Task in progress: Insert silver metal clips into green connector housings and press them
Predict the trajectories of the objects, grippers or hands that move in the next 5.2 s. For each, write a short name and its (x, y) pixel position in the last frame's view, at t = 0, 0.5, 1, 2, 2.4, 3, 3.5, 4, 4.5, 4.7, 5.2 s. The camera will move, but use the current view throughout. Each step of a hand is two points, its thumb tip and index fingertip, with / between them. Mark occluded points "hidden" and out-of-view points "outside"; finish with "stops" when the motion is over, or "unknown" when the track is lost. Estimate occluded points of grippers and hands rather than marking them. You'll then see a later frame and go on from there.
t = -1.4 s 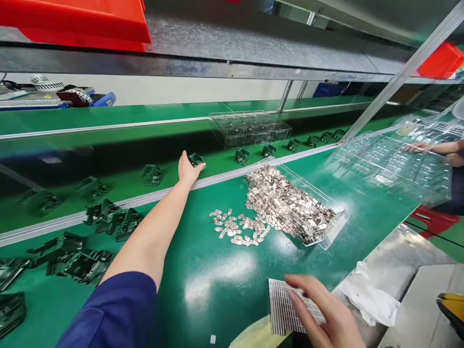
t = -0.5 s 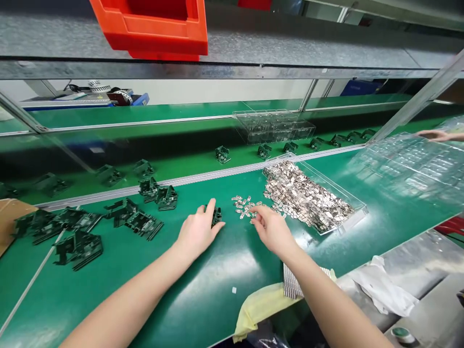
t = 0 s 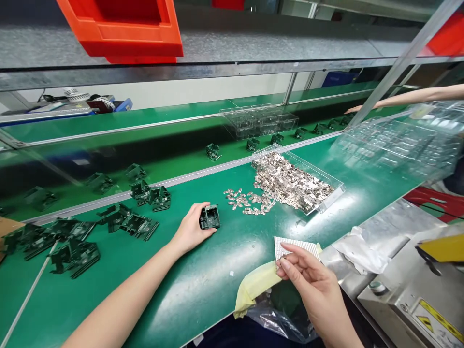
green connector housing: (210, 217) (285, 276) (288, 280) (291, 297) (299, 241) (308, 245) (298, 249) (299, 246) (294, 252) (300, 263) (305, 271)
sheet of small white stickers: (296, 250) (296, 250) (296, 250) (296, 250) (296, 250) (305, 265) (303, 273) (301, 269) (305, 264) (292, 257) (292, 257)
silver metal clip: (281, 258) (292, 285) hidden hidden hidden hidden hidden hidden hidden hidden hidden
left hand: (217, 228)/(212, 206) (299, 294)/(282, 257) (287, 283)/(285, 265) (288, 303)/(288, 280) (295, 247)/(296, 232) (308, 249)/(299, 234) (303, 251)/(289, 238) (304, 249)/(288, 237) (298, 254)/(284, 240) (300, 269)/(289, 252) (306, 280)/(296, 259)
right hand: (283, 261)/(280, 250) (298, 284)/(295, 289) (293, 282)/(292, 289) (295, 298)/(303, 306) (308, 287)/(301, 289) (296, 278)/(289, 286) (290, 285)/(280, 287) (277, 286)/(277, 284) (317, 291)/(312, 288) (307, 273)/(307, 272) (307, 270)/(309, 275)

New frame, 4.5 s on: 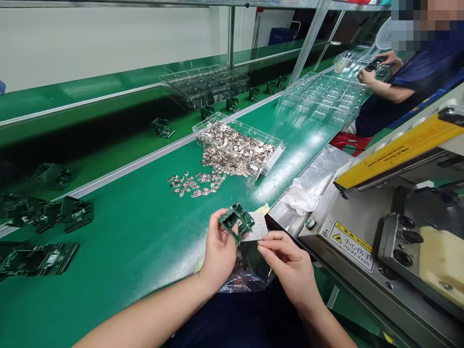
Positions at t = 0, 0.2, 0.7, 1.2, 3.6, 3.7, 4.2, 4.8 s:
green connector housing: (236, 222) (240, 231) (244, 238) (275, 248) hidden hidden hidden hidden
green connector housing: hidden hidden hidden outside (142, 140) (149, 137) stops
green connector housing: (54, 175) (54, 175) (54, 175) (54, 175) (54, 175) (54, 175) (109, 157) (140, 222)
sheet of small white stickers: (254, 226) (242, 226) stops
left hand: (239, 223)/(229, 212) (240, 238)/(232, 224) (244, 247)/(236, 229) (272, 253)/(268, 231) (138, 137)/(111, 129) (121, 139)/(91, 131) (113, 161)/(106, 156) (135, 248)/(113, 213)
right hand: (259, 250)/(256, 248) (247, 239)/(248, 238) (247, 236)/(251, 239) (283, 277)/(301, 226) unknown

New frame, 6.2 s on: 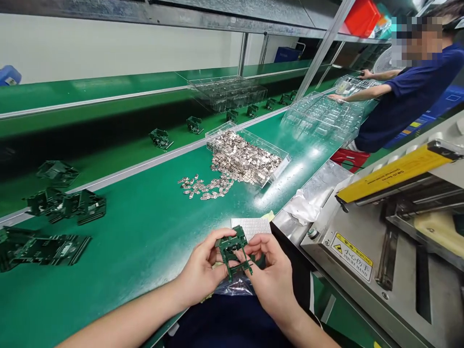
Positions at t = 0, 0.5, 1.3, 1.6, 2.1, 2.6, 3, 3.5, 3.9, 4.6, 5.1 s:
green connector housing: (235, 251) (236, 253) (243, 259) (242, 261) (249, 271) (258, 219) (263, 226) (264, 220) (267, 215) (231, 209) (260, 254)
sheet of small white stickers: (251, 229) (251, 229) (251, 229) (251, 229) (251, 229) (251, 229) (264, 240) (265, 239) (264, 236) (246, 234) (243, 233)
left hand: (238, 263)/(236, 238) (234, 256)/(236, 239) (239, 264)/(239, 245) (240, 264)/(239, 247) (246, 274)/(247, 254) (254, 224)/(258, 210) (255, 231)/(261, 216) (256, 225)/(262, 211) (255, 219)/(264, 207) (231, 213)/(232, 200) (254, 257)/(253, 240)
right hand: (242, 252)/(248, 246) (241, 252)/(247, 246) (247, 262)/(247, 265) (242, 264)/(254, 265) (255, 270)/(263, 271) (250, 260)/(245, 260) (256, 257)/(251, 260) (250, 256)/(247, 263) (246, 254)/(248, 258) (267, 246)/(261, 248) (265, 260)/(263, 259)

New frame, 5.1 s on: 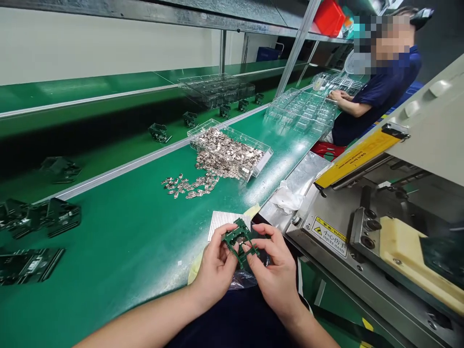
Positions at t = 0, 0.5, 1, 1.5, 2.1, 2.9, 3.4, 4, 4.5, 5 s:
green connector housing: (444, 256) (444, 256) (444, 256) (444, 256) (379, 252) (298, 249) (280, 221) (144, 136) (153, 135) (153, 135)
green connector housing: (243, 242) (245, 247) (251, 254) outside outside (461, 266) hidden hidden hidden hidden
green connector housing: (60, 169) (60, 169) (60, 169) (60, 169) (60, 169) (60, 169) (60, 169) (60, 169) (98, 143) (138, 218)
left hand: (239, 246)/(237, 230) (239, 254)/(239, 233) (244, 257)/(246, 238) (384, 294)/(395, 252) (427, 282)/(408, 231) (305, 261)/(305, 231) (279, 231)/(284, 204) (151, 136)/(130, 128) (109, 151)/(101, 144) (148, 225)/(127, 199)
right hand: (249, 247)/(246, 247) (245, 247)/(245, 251) (254, 252)/(261, 252) outside outside unknown

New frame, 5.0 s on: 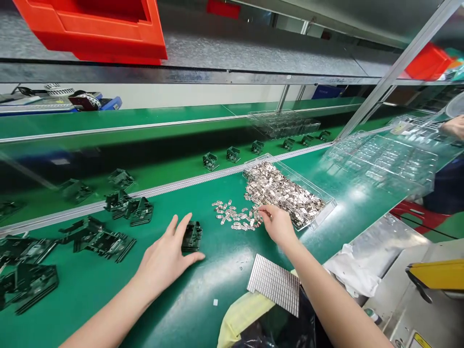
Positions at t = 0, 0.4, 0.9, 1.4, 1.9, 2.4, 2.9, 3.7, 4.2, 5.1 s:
green connector housing: (191, 237) (192, 236) (266, 304) (270, 318) (267, 310) (269, 313) (269, 317) (286, 262) (271, 233) (308, 264)
sheet of small white stickers: (275, 284) (275, 284) (275, 284) (275, 284) (275, 284) (275, 284) (275, 284) (275, 284) (286, 286) (268, 309)
silver metal clip: (258, 209) (259, 261) (276, 320) hidden hidden hidden hidden hidden hidden hidden
left hand: (198, 248)/(187, 215) (195, 250)/(191, 221) (282, 336)/(262, 280) (267, 322)/(268, 296) (263, 313)/(260, 289) (266, 317)/(261, 294) (270, 325)/(264, 298) (284, 272)/(285, 252) (281, 247)/(260, 232) (317, 284)/(304, 260)
right hand: (263, 211)/(258, 212) (264, 261)/(266, 256) (279, 320)/(288, 304) (274, 322)/(285, 315) (278, 322)/(273, 317) (268, 319)/(276, 328) (275, 324)/(291, 335) (297, 322)/(290, 313) (312, 321)/(302, 310) (290, 317)/(287, 313)

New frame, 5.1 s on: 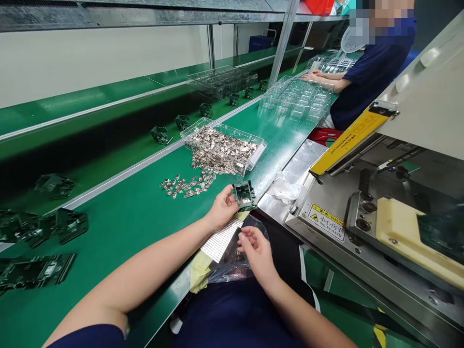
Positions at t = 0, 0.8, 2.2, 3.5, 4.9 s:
green connector housing: (442, 234) (442, 234) (442, 234) (442, 234) (291, 212)
green connector housing: (244, 194) (252, 210) (247, 196) (276, 236) hidden
left hand: (249, 204)/(243, 193) (254, 215)/(252, 200) (250, 204)/(244, 191) (272, 240)/(273, 222) (299, 227)/(299, 220)
right hand: (239, 236)/(240, 235) (240, 227)/(238, 237) (229, 242)/(231, 251) (280, 250)/(291, 220) unknown

